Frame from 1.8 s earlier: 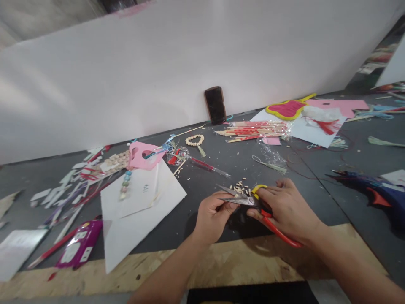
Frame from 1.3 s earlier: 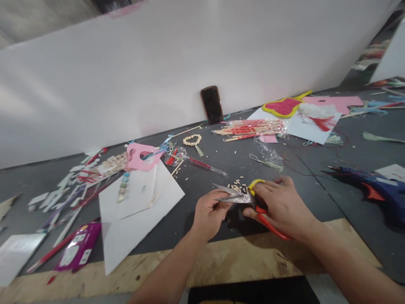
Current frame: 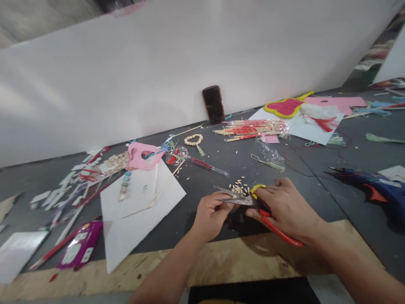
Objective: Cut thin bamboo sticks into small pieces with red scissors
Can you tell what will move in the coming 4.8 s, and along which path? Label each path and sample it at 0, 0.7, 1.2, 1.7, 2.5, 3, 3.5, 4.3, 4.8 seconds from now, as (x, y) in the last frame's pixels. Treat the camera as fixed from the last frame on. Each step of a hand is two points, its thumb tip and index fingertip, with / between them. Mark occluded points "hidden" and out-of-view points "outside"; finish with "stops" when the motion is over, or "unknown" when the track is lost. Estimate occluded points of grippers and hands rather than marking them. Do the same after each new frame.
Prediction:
scissors with red and yellow handles: (255, 203) (259, 202) (293, 176) (291, 174) (284, 175) stops
thin bamboo stick: hidden hidden (227, 190) (230, 192) (235, 200) (236, 203) (238, 201) (232, 196) (229, 193)
left hand: (236, 200)/(240, 209) (238, 198)/(239, 206) (229, 191)/(234, 195) (229, 196)/(235, 195) (232, 204)/(235, 201) (234, 206)/(235, 203) (233, 202)/(238, 200) (229, 195)/(232, 199) (225, 195)/(229, 196)
right hand: (248, 208)/(260, 206) (252, 216)/(265, 205) (293, 182)/(301, 176) (300, 184)/(311, 180) unknown

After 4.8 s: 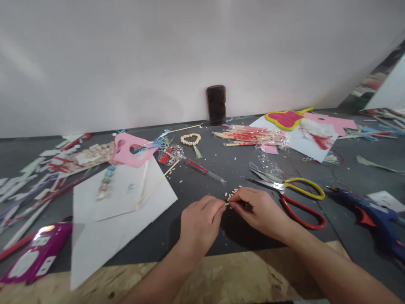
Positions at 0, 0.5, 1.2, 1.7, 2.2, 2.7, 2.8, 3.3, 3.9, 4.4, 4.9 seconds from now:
scissors with red and yellow handles: (283, 188) (283, 188) (283, 188) (283, 188) (283, 188) (283, 188) (283, 188) (283, 188) (289, 192) (292, 193) (307, 252)
thin bamboo stick: (227, 204) (223, 200) (219, 203) (213, 201) (214, 201) (215, 201) (215, 201) (215, 200) (231, 205) (231, 218) (231, 232)
left hand: (222, 206)/(225, 207) (227, 205)/(227, 199) (229, 204)/(225, 213) (227, 204)/(224, 204) (225, 203)/(223, 204) (226, 203)/(223, 206) (226, 203)/(224, 206) (226, 202)/(224, 207) (233, 211)/(235, 211) (227, 246)/(234, 241) (232, 237)/(232, 233)
right hand: (234, 203)/(233, 207) (235, 198)/(232, 200) (233, 209)/(227, 210) (241, 194)/(237, 195) (251, 189)/(237, 183) (250, 196)/(233, 193) (248, 194)/(234, 194) (257, 176)/(251, 176) (301, 199)/(294, 188) (301, 204)/(299, 186) (295, 269)/(298, 234)

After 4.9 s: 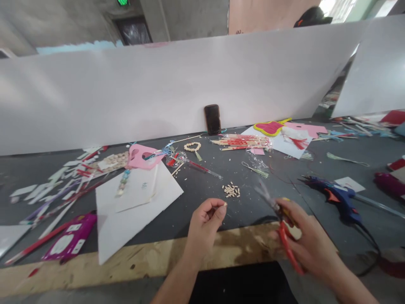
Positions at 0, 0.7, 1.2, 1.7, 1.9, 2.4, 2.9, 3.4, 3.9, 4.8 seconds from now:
scissors with red and yellow handles: (279, 214) (251, 227) (250, 229) (249, 229) (250, 227) (251, 226) stops
left hand: (225, 205)/(226, 207) (231, 215)/(231, 216) (228, 215)/(231, 218) (229, 215)/(230, 219) (231, 214)/(233, 217) (231, 216)/(234, 219) (235, 217)/(237, 222) (235, 212)/(235, 216) (233, 216)/(236, 221) (234, 213)/(236, 217)
right hand: (272, 227)/(272, 202) (252, 238)/(247, 215) (247, 240)/(243, 215) (247, 238)/(242, 217) (248, 237)/(243, 214) (247, 244)/(243, 212) (251, 230)/(244, 211) (250, 235)/(246, 211) (250, 232)/(246, 212) (246, 236)/(245, 210)

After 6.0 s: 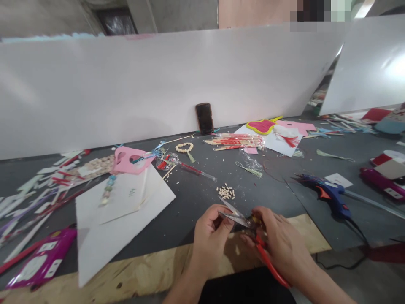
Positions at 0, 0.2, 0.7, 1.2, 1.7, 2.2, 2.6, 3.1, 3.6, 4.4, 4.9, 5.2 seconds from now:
scissors with red and yellow handles: (252, 226) (254, 227) (254, 228) (253, 227) (266, 221) (275, 222) (283, 224) (254, 224) (253, 226) (254, 226) (257, 229) (257, 229)
thin bamboo stick: hidden hidden hidden hidden (235, 215) (248, 216) (258, 217) hidden hidden hidden hidden hidden
left hand: (232, 215)/(234, 219) (233, 216)/(234, 220) (233, 219)/(234, 222) (231, 218)/(232, 221) (221, 208)/(219, 201) (214, 205)/(210, 193) (219, 211)/(220, 200) (228, 215)/(232, 213) (229, 222)/(234, 220) (230, 220)/(235, 221) (232, 222)/(239, 225) (235, 222)/(239, 223)
right hand: (249, 231)/(252, 216) (251, 231)/(256, 224) (249, 237)/(255, 225) (247, 229)/(258, 230) (258, 222)/(262, 221) unknown

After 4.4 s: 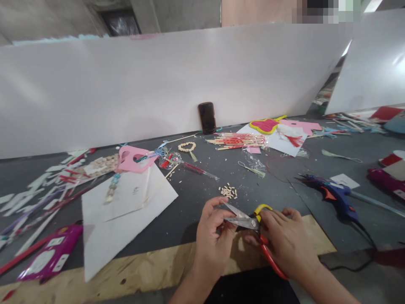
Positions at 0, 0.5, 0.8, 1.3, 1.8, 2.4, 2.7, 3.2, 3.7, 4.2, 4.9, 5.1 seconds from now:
left hand: (232, 219)/(238, 220) (234, 221)/(242, 225) (238, 222)/(242, 223) (235, 226)/(243, 228) (236, 223)/(243, 227) (235, 229)/(246, 231) (238, 223)/(244, 229) (233, 218)/(239, 226) (238, 223)/(246, 230) (233, 215)/(238, 218) (236, 220)/(242, 225) (235, 219)/(242, 226)
right hand: (255, 227)/(260, 224) (255, 231)/(263, 228) (255, 230)/(264, 231) (257, 233)/(260, 222) (257, 232)/(263, 231) (257, 235)/(261, 229) (255, 233)/(263, 235) (261, 237)/(261, 229) (256, 230)/(263, 230) (264, 231)/(264, 226) (257, 231)/(263, 228) (256, 229)/(265, 232)

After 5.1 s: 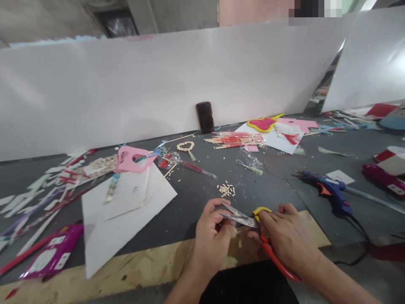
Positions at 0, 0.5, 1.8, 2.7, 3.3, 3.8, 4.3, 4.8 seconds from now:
scissors with red and yellow handles: (257, 225) (254, 219) (252, 218) (255, 221) (263, 232) (262, 224) (260, 224) (256, 211)
left hand: (232, 214)/(239, 221) (230, 211)/(236, 218) (231, 203)/(235, 211) (229, 207)/(232, 216) (239, 228)/(244, 237) (242, 216)/(246, 227) (236, 207)/(241, 220) (232, 200)/(234, 205)
right hand: (253, 224)/(262, 227) (253, 228)/(260, 221) (246, 218)/(259, 227) (253, 224)/(260, 226) (260, 244)/(266, 227) (256, 225)/(268, 226) (255, 222)/(266, 230) (253, 215)/(261, 211)

